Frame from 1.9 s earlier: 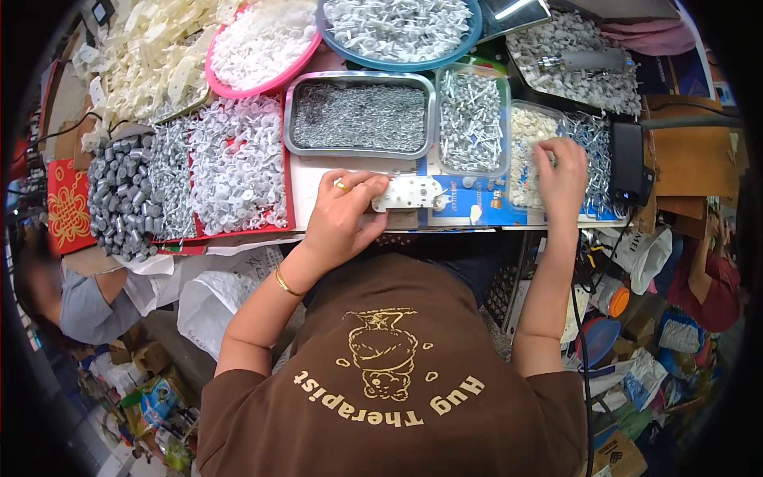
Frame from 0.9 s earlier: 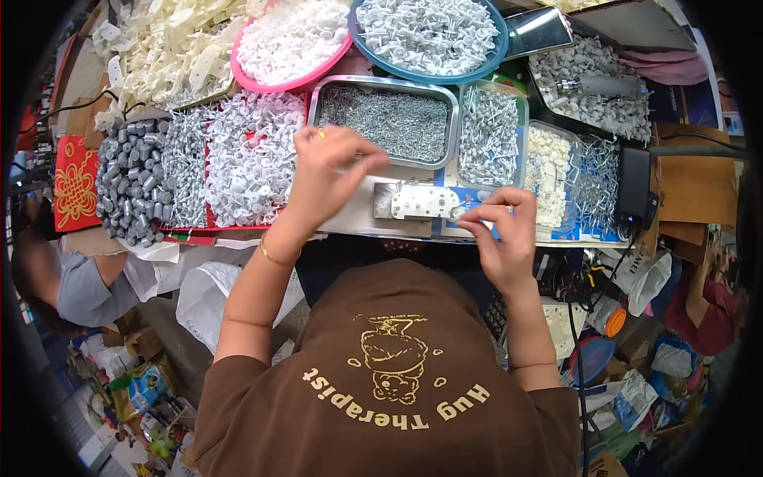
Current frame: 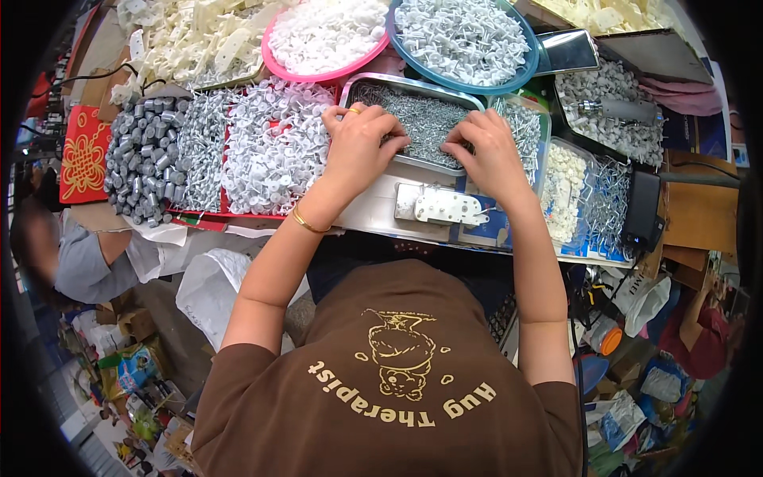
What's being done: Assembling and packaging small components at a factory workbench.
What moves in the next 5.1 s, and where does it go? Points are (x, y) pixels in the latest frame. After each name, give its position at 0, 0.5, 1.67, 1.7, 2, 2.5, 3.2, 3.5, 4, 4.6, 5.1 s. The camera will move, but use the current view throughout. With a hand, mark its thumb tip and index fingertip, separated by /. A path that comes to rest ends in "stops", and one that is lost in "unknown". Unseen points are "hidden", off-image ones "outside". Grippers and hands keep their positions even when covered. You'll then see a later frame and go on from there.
grey electric screwdriver: (625, 111) (625, 111) (625, 111) (625, 111) (625, 111) (625, 111) (627, 104) (642, 109) (639, 174) (602, 231) (625, 202)
left hand: (402, 140)/(396, 139) (417, 219)/(413, 218) (399, 180)/(396, 181) (391, 161)/(388, 162) (399, 140)/(392, 139) (400, 134)/(400, 136) (417, 163)/(419, 159) (406, 136)/(397, 134) (426, 175)/(425, 169) (470, 224)/(477, 214) (462, 214)/(472, 182)
right hand: (447, 147)/(456, 144) (458, 141)/(462, 138) (447, 146)/(455, 142) (448, 147)/(455, 143) (468, 152)/(471, 149) (504, 185)/(502, 180) (607, 88)/(649, 96) (621, 99)/(662, 125) (653, 154)/(621, 131) (548, 211)/(534, 191) (596, 179)/(570, 158)

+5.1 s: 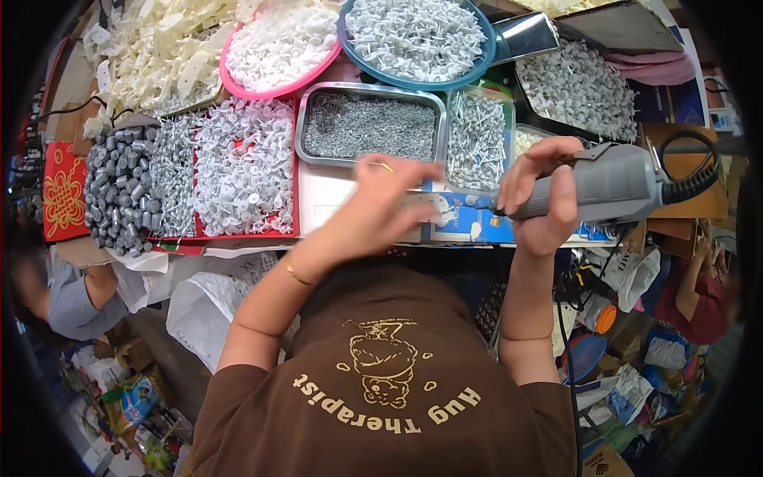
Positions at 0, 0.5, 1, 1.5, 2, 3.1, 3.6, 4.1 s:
assembled white plastic gearbox: (432, 209) (432, 209) (432, 209) (434, 210) (437, 211) (407, 210) (383, 215) (388, 214)
grey electric screwdriver: (590, 188) (534, 205) (606, 264) (582, 248) (558, 244) (496, 193) (433, 201) (403, 241)
left hand: (430, 214)/(437, 182) (359, 144)/(352, 145) (365, 144)/(356, 141) (438, 222)/(432, 214) (438, 222)/(438, 202) (400, 229)/(389, 199) (404, 222)/(388, 195) (398, 224)/(390, 202)
right hand: (562, 165)/(534, 146) (501, 185)/(491, 169) (615, 249)/(577, 197) (594, 216)/(539, 181) (487, 227)/(487, 203) (445, 189)/(445, 171) (361, 223)/(391, 191) (367, 254)/(387, 216)

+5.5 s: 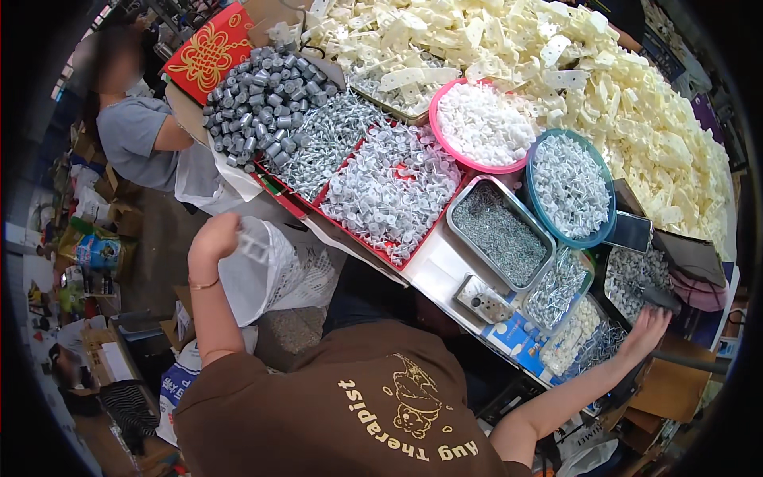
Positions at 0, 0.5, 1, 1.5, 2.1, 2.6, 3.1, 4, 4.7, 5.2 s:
cream plastic gearbox base: (411, 78) (415, 77) (368, 74) (485, 315) (492, 304) (496, 307) (498, 303) (496, 309) stops
thin metal axle: hidden hidden (619, 345) (623, 324) (532, 320) hidden hidden (492, 327) stops
left hand: (234, 237)/(241, 227) (396, 96)/(394, 83) (394, 82)/(383, 61) (473, 318)/(486, 312) (473, 311)/(485, 302) (480, 319)/(487, 311) (480, 316)/(483, 308) (384, 146)/(379, 147) (493, 303)/(496, 296) (494, 306)/(497, 298)
right hand: (662, 315)/(661, 306) (606, 343)/(610, 341) (617, 347)/(620, 344) (621, 322)/(632, 315) (534, 322)/(531, 311) (505, 329)/(506, 318) (481, 332)/(489, 324) (573, 313)/(580, 299) (500, 317)/(505, 313) (574, 218)/(580, 225)

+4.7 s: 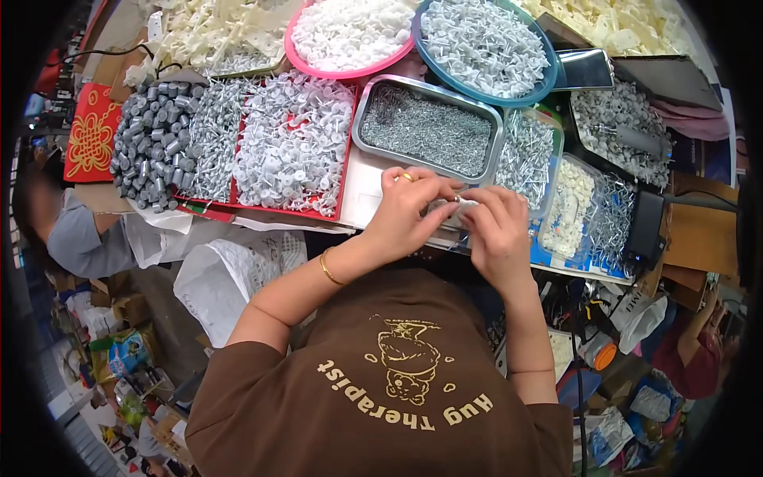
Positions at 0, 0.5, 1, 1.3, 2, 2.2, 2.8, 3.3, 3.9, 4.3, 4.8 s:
small white gear with shaft: hidden (519, 81) (500, 78) (496, 138) (446, 169) (422, 151) hidden hidden hidden hidden hidden
left hand: (452, 209)/(452, 199) (454, 211)/(453, 201) (345, 63)/(340, 61) (398, 109)/(397, 109) (429, 163)/(430, 161) (404, 148)/(413, 147) (454, 212)/(445, 203) (240, 60)/(242, 62) (252, 54)/(252, 52) (427, 136)/(427, 129) (432, 168)/(432, 161)
right hand: (469, 221)/(471, 215) (505, 76)/(517, 80) (502, 74)/(507, 78) (501, 125)/(498, 128) (448, 164)/(453, 161) (456, 129)/(459, 123) (443, 132)/(453, 130) (460, 153)/(462, 148) (472, 143)/(474, 138) (458, 135)/(448, 128) (460, 159)/(464, 156)

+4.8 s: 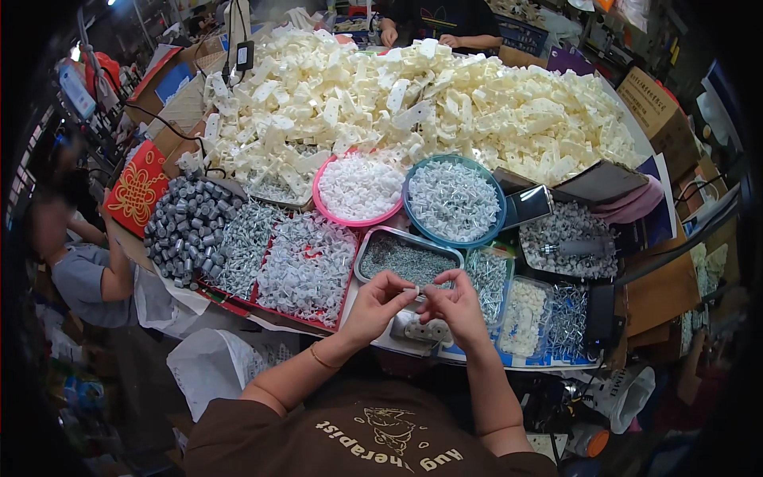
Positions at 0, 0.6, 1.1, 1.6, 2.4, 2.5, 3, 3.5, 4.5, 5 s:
cream perforated gearbox cover: hidden hidden hidden hidden hidden hidden hidden hidden (510, 209) (480, 291)
grey metal cylinder weight: hidden hidden hidden hidden hidden hidden hidden hidden (221, 256) (372, 278)
left hand: (410, 295)/(411, 290) (408, 345)/(407, 339) (403, 332)/(403, 323) (252, 252)/(249, 249) (291, 245)/(287, 239) (345, 272)/(343, 267) (399, 322)/(401, 317) (413, 341)/(414, 336) (228, 263)/(222, 250) (371, 291)/(373, 269)
right hand: (430, 288)/(433, 286) (421, 338)/(423, 329) (418, 329)/(421, 319) (548, 231)/(556, 231) (478, 314)/(480, 308) (449, 339)/(452, 337) (426, 332)/(431, 328) (430, 332)/(435, 328) (514, 212)/(514, 203) (470, 296)/(465, 293)

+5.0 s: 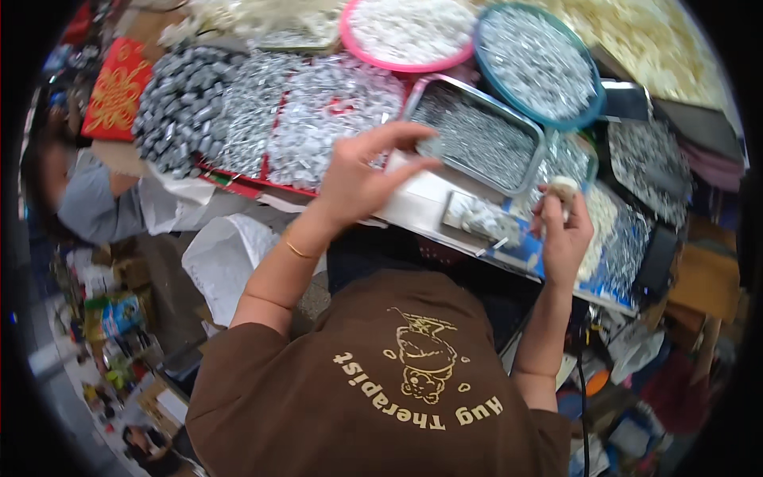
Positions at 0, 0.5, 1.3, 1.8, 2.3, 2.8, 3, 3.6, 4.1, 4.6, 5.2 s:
cream perforated gearbox cover: (563, 191) (580, 224) (489, 220) stops
grey metal cylinder weight: (428, 147) (495, 226) hidden hidden hidden hidden hidden hidden hidden hidden hidden
left hand: (426, 164)/(431, 134) (503, 242)/(506, 221) (460, 225)/(460, 212) (459, 225)/(459, 206) (476, 239)/(487, 203) (473, 238)/(481, 209) (467, 236)/(484, 211) (479, 233)/(482, 206) (481, 237)/(478, 208) (476, 238)/(485, 203) (467, 232)/(481, 204)
right hand: (550, 193)/(544, 186) (567, 222)/(561, 212) (488, 238)/(499, 210) (490, 236)/(497, 209) (506, 243)/(513, 211) (505, 247)/(512, 215) (507, 242)/(513, 214) (517, 245)/(517, 213) (512, 248)/(511, 215) (522, 247)/(538, 222) (472, 258)/(485, 245)

